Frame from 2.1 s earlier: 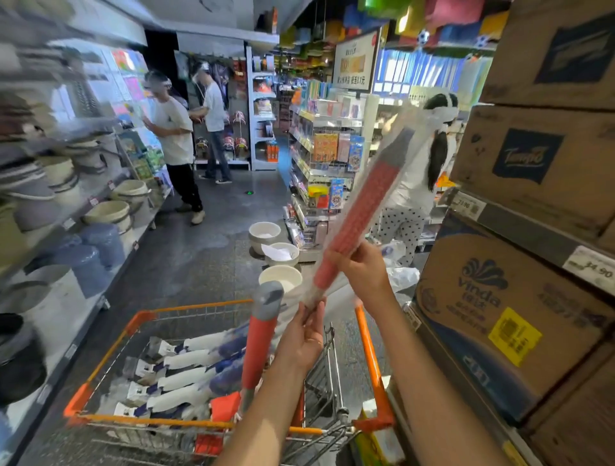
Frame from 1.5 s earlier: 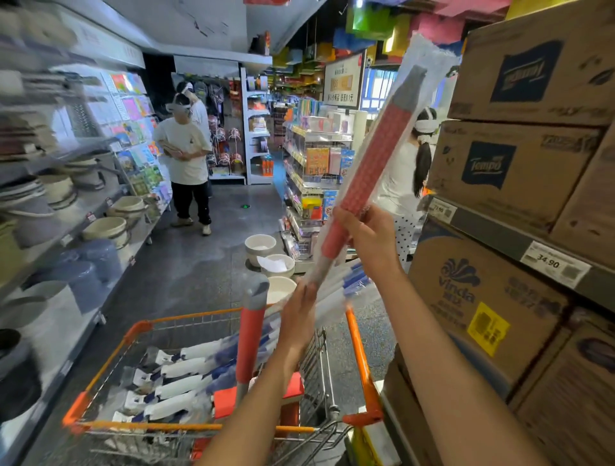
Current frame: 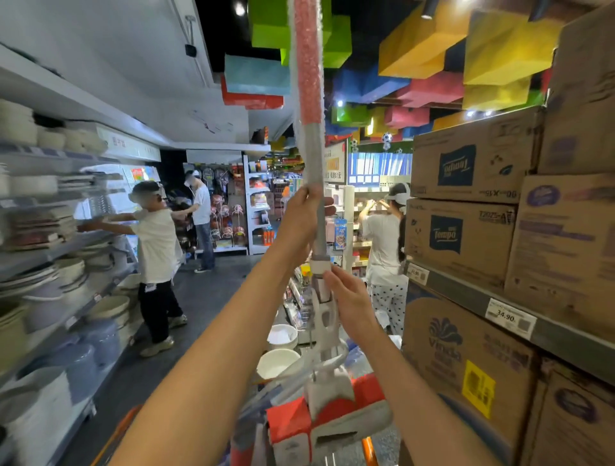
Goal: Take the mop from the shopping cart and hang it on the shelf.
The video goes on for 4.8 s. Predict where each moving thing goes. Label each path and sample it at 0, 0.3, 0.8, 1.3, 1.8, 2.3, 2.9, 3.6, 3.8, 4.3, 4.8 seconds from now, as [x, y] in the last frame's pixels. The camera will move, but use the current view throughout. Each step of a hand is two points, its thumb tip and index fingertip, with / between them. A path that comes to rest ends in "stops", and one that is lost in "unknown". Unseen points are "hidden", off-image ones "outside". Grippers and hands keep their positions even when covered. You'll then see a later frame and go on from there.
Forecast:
red and grey mop with plastic-wrapped handle: [318, 245] [335, 217] [344, 170] [312, 33] hidden hidden hidden hidden hidden hidden hidden
left hand: [315, 185]/[327, 190] [330, 187]/[344, 193] [315, 234]/[340, 240] [283, 197]/[311, 221] unknown
right hand: [322, 270]/[310, 267] [341, 243]/[329, 244] [349, 202]/[338, 199] [308, 69]/[290, 70] unknown

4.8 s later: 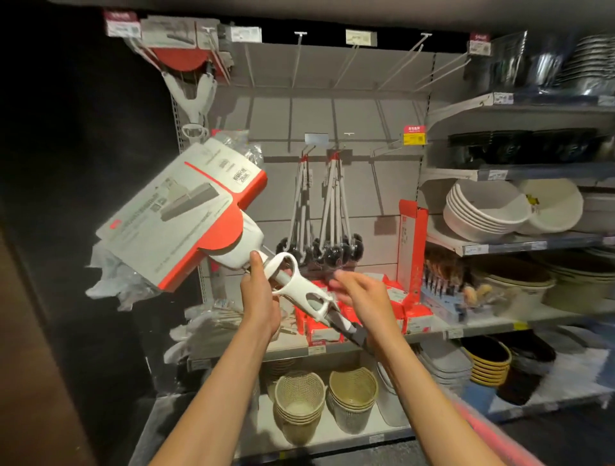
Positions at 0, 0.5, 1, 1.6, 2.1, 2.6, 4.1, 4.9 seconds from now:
red and grey mop with plastic-wrapped handle: [357, 334] [329, 352] [298, 337] [204, 295] [179, 258] [185, 223] [164, 150] [188, 131]
left hand: [256, 252]/[273, 256] [262, 223]/[281, 228] [244, 186]/[260, 193] [188, 177]/[204, 182] [166, 158]/[173, 162] [166, 108]/[172, 115] [150, 110]/[169, 121] [171, 89]/[188, 101]
right hand: [335, 273]/[329, 277] [306, 281]/[297, 283] [286, 258]/[277, 255] [217, 152]/[217, 152] [185, 140]/[187, 140] [186, 155]/[183, 173] [161, 100]/[152, 100] [184, 83]/[183, 90]

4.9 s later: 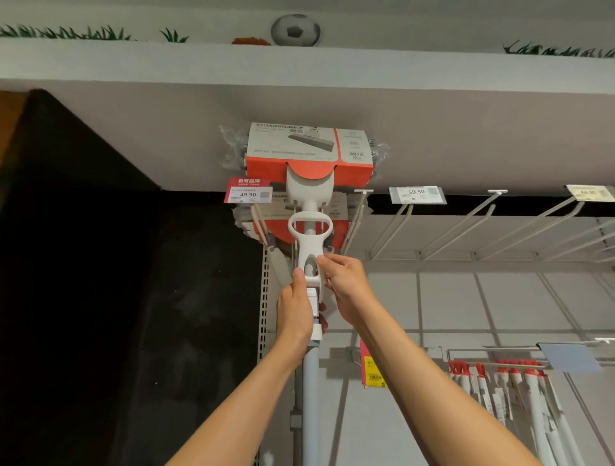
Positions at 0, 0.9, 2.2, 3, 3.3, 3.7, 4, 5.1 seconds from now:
red and grey mop with plastic-wrapped handle: [313, 338] [294, 360] [297, 364] [299, 368] [300, 365] [297, 366] [296, 370] outside
left hand: [299, 269]/[319, 287] [287, 302]/[307, 317] [299, 349]/[306, 348] [300, 449]/outside [300, 440]/[302, 461] [286, 440]/[301, 449] [279, 447]/[296, 446] unknown
right hand: [318, 259]/[312, 270] [305, 295]/[297, 299] [309, 336]/[305, 334] [298, 390]/[301, 414] [298, 387]/[296, 400] [299, 386]/[295, 394] [302, 404]/[302, 402] unknown

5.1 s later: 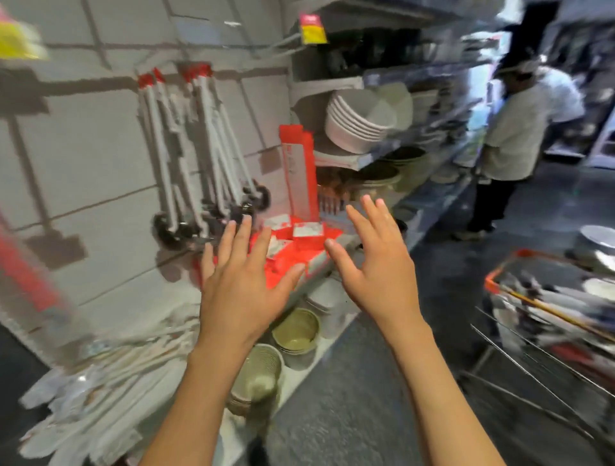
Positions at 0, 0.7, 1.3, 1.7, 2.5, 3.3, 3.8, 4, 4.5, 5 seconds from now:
red and grey mop with bare handle: [581, 363] [581, 363] [581, 363] outside outside outside outside outside outside outside
left hand: [301, 264]/[268, 223] outside/[560, 262] outside outside outside outside outside outside outside outside
right hand: [327, 239]/[347, 208] outside outside outside outside outside outside outside outside outside

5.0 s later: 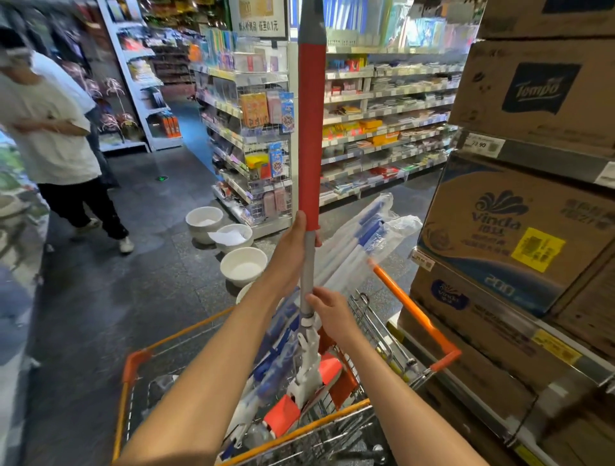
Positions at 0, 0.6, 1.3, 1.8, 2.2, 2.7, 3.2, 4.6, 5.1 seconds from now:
red and grey mop with bare handle: [307, 283] [329, 244] [310, 193] [235, 201] [222, 211] [238, 351] outside hidden hidden
left hand: [302, 210]/[322, 231] [299, 219]/[334, 226] [287, 230]/[308, 247] [220, 234]/[246, 260] [75, 369]/[118, 347] outside unknown
right hand: [308, 296]/[299, 295] [324, 231]/[316, 230] [317, 225]/[305, 241] [212, 344]/[210, 337] [152, 353]/[150, 346] outside unknown

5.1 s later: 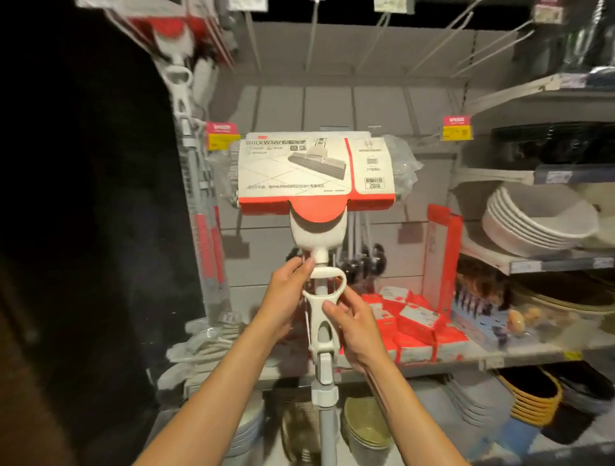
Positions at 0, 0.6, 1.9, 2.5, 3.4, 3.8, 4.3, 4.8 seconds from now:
red and grey mop with bare handle: [326, 404] [216, 339] [161, 180] [175, 142] [183, 131] [185, 144] [184, 147] [182, 149]
left hand: [311, 262]/[319, 266] [191, 226]/[204, 217] [145, 124]/[171, 137] [154, 90]/[176, 99] [165, 87]/[186, 98] [172, 104]/[190, 113] [176, 124]/[193, 132] [183, 147]/[193, 158]
right hand: [321, 308]/[321, 284] [210, 244]/[208, 220] [150, 91]/[148, 82] [162, 77]/[169, 88] [173, 75]/[172, 81] [179, 91]/[174, 94] [178, 93]/[173, 95] [176, 97]/[175, 100]

